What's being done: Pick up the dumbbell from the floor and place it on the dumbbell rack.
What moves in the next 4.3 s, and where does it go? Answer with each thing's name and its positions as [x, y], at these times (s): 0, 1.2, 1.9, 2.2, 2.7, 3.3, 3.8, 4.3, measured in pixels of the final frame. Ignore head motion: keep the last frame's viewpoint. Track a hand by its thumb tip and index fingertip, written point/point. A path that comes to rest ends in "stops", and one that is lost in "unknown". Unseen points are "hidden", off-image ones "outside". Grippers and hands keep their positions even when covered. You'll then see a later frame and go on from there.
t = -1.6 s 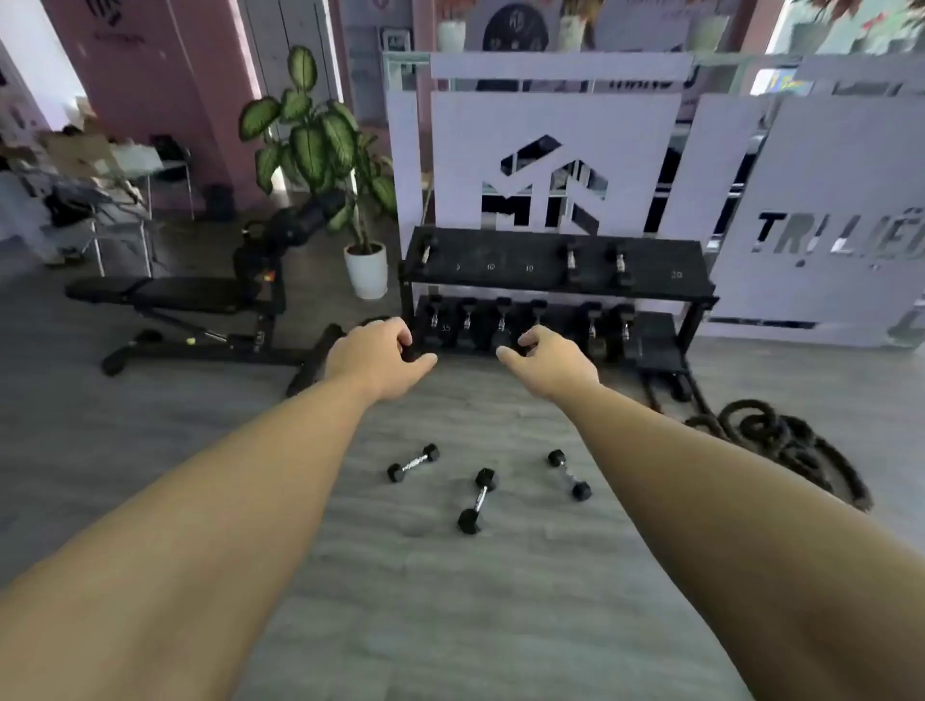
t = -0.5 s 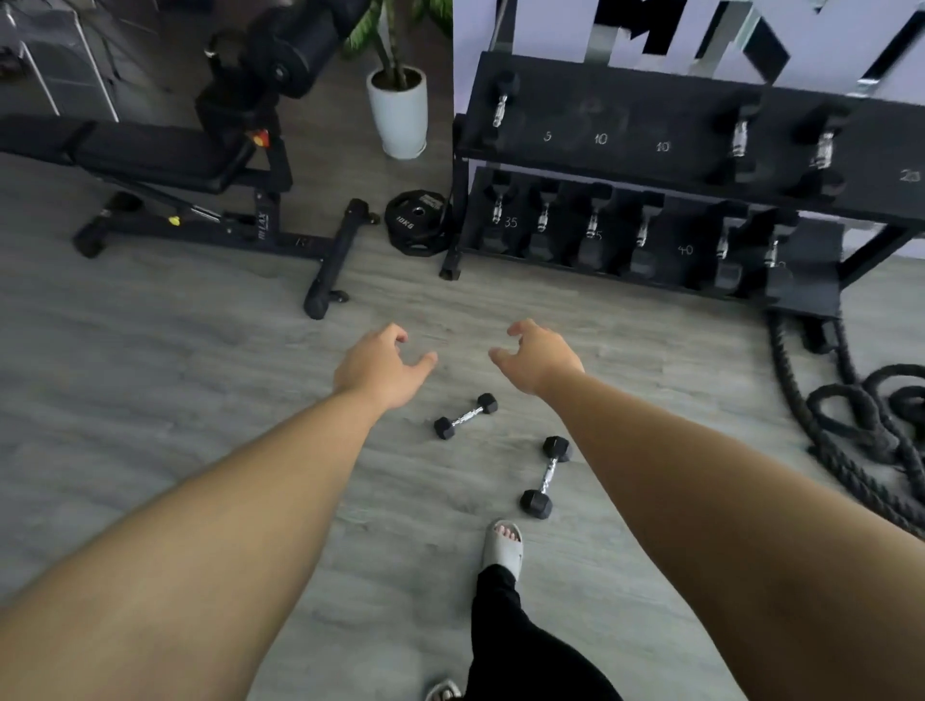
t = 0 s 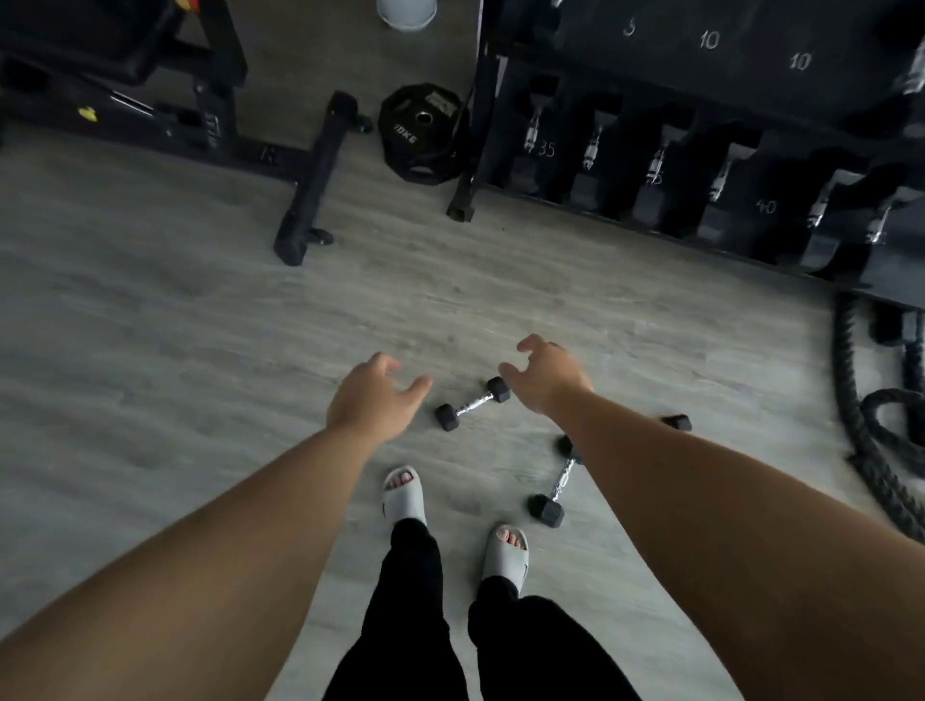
small black hex dumbbell: [473, 405] [471, 399] [510, 223] [600, 43] outside outside outside [631, 6]
left hand: [431, 373]/[398, 365] [456, 403]/[442, 400] [484, 205]/[463, 179] [571, 3]/outside outside outside outside outside
right hand: [504, 361]/[519, 344] [490, 383]/[503, 375] [549, 225]/[573, 228] [651, 58]/[664, 88] outside outside/[676, 16] outside/[637, 25] [638, 12]/[643, 20]

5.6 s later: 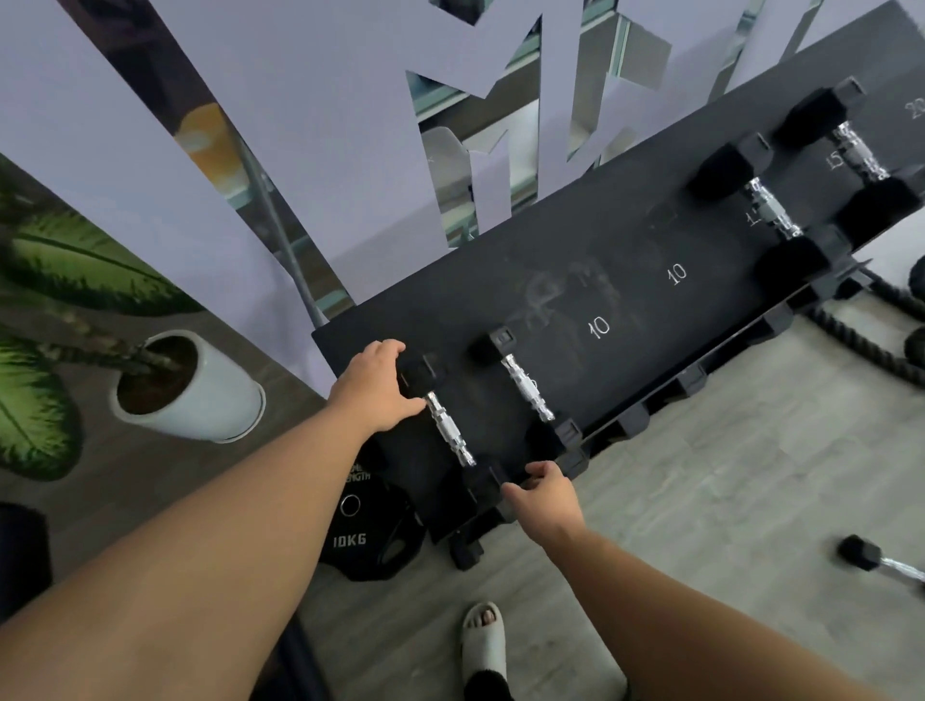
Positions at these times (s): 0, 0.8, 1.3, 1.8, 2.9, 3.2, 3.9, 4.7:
medium black hex dumbbell: [449, 429] [452, 429] [442, 421] [568, 308] [697, 268] stops
left hand: [423, 402]/[400, 345] [428, 398]/[416, 347] [418, 388]/[399, 340] [555, 269]/[528, 220] [686, 231]/[669, 187] [719, 215]/[695, 189] outside outside
right hand: [505, 482]/[529, 467] [465, 463]/[508, 470] [463, 449]/[503, 454] [597, 331]/[630, 344] [751, 296]/[769, 303] [781, 264]/[796, 259] outside outside

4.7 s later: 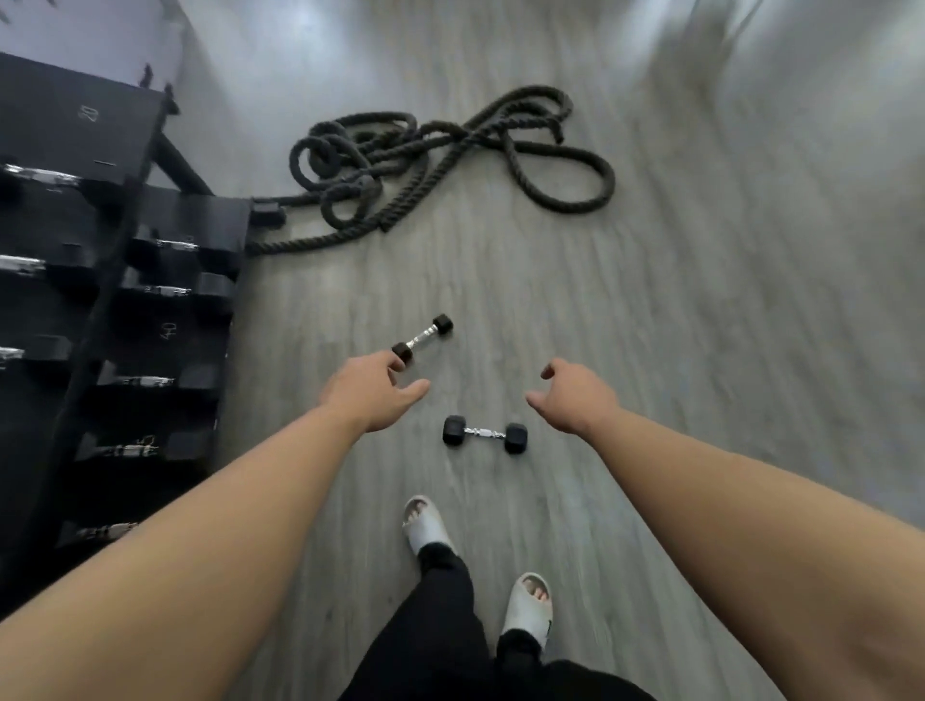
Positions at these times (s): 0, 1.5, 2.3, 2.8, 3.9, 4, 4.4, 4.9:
medium black hex dumbbell: [484, 434] [482, 432] [353, 332] [17, 303] outside outside outside outside
left hand: [428, 378]/[404, 368] [466, 429]/[452, 413] [327, 330]/[300, 310] outside outside outside outside outside
right hand: [532, 392]/[545, 375] [500, 427]/[510, 423] [382, 334]/[395, 330] [110, 309]/[150, 302] outside outside outside/[32, 431] outside

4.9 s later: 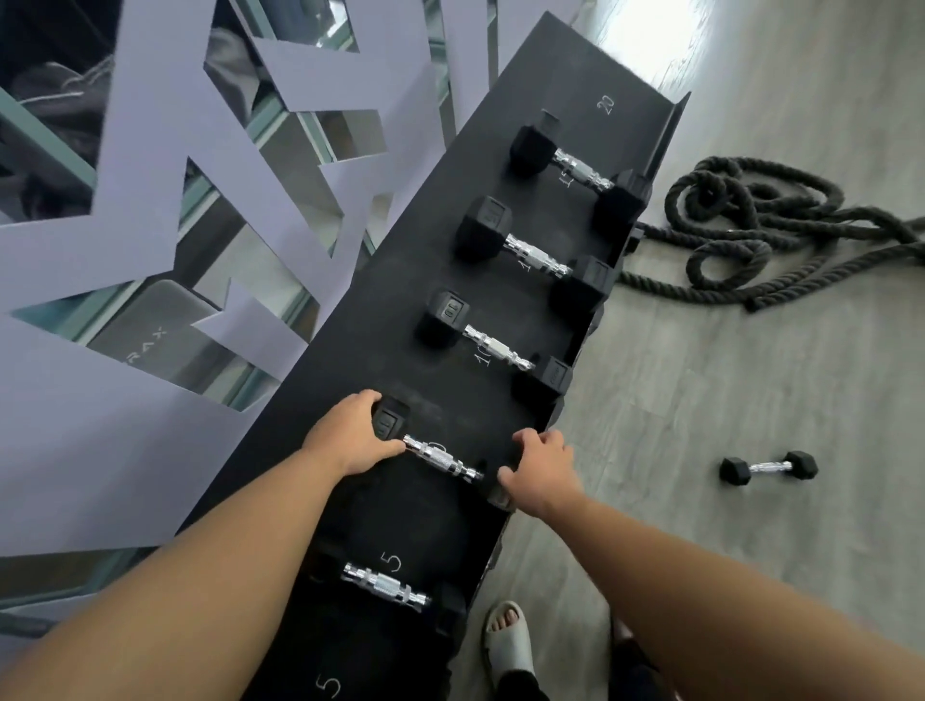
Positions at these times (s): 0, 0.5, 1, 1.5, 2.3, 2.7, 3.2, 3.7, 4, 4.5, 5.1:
small black hex dumbbell: [769, 467] [769, 467] [769, 467] [769, 467] [769, 467] [769, 467] [766, 463] [792, 375] [847, 289] outside [912, 564]
left hand: [407, 444]/[378, 396] [597, 373]/[576, 358] outside outside [859, 389]/[833, 387] [762, 431]/[736, 426] [750, 467]/[732, 456] [766, 373]/[749, 368] [818, 282]/[778, 267] outside/[844, 168] [875, 551]/[766, 427]
right hand: [505, 467]/[518, 438] [758, 418]/[755, 398] outside outside [908, 393]/[895, 391] [814, 429]/[808, 424] [788, 464]/[788, 453] [820, 384]/[821, 377] [874, 309]/[874, 300] outside [906, 587]/[883, 529]

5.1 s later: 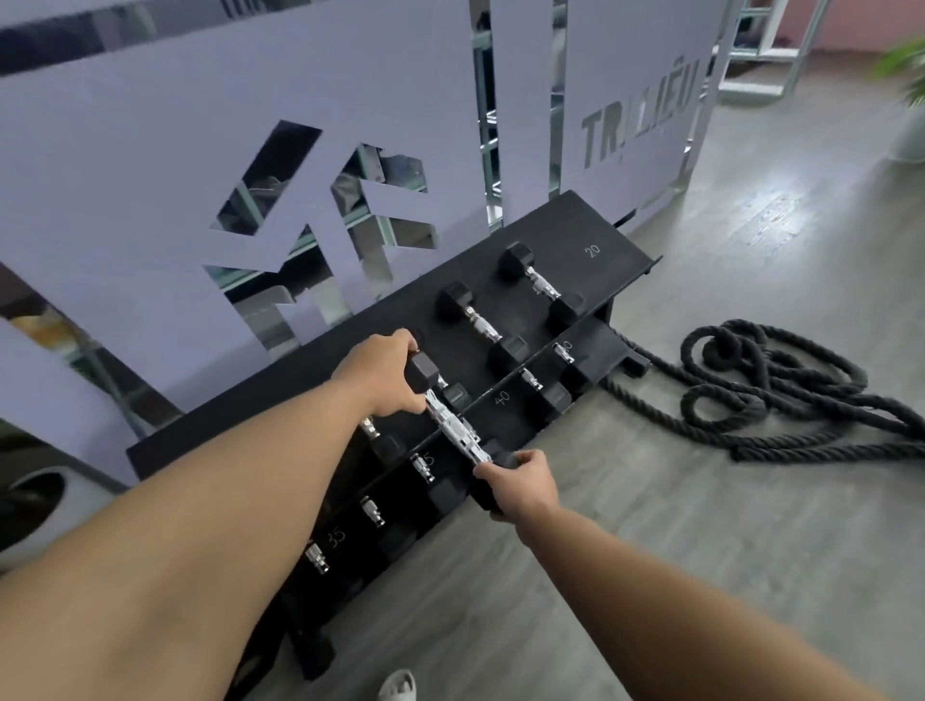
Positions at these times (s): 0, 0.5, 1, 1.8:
small black hex dumbbell: [455, 429] [260, 451] [231, 501] [221, 507]
left hand: [428, 405]/[414, 347] [240, 430]/[242, 385] [212, 481]/[213, 445] [212, 469]/[207, 451]
right hand: [476, 466]/[507, 460] [272, 483]/[310, 482] [244, 529]/[277, 525] [254, 510]/[272, 502]

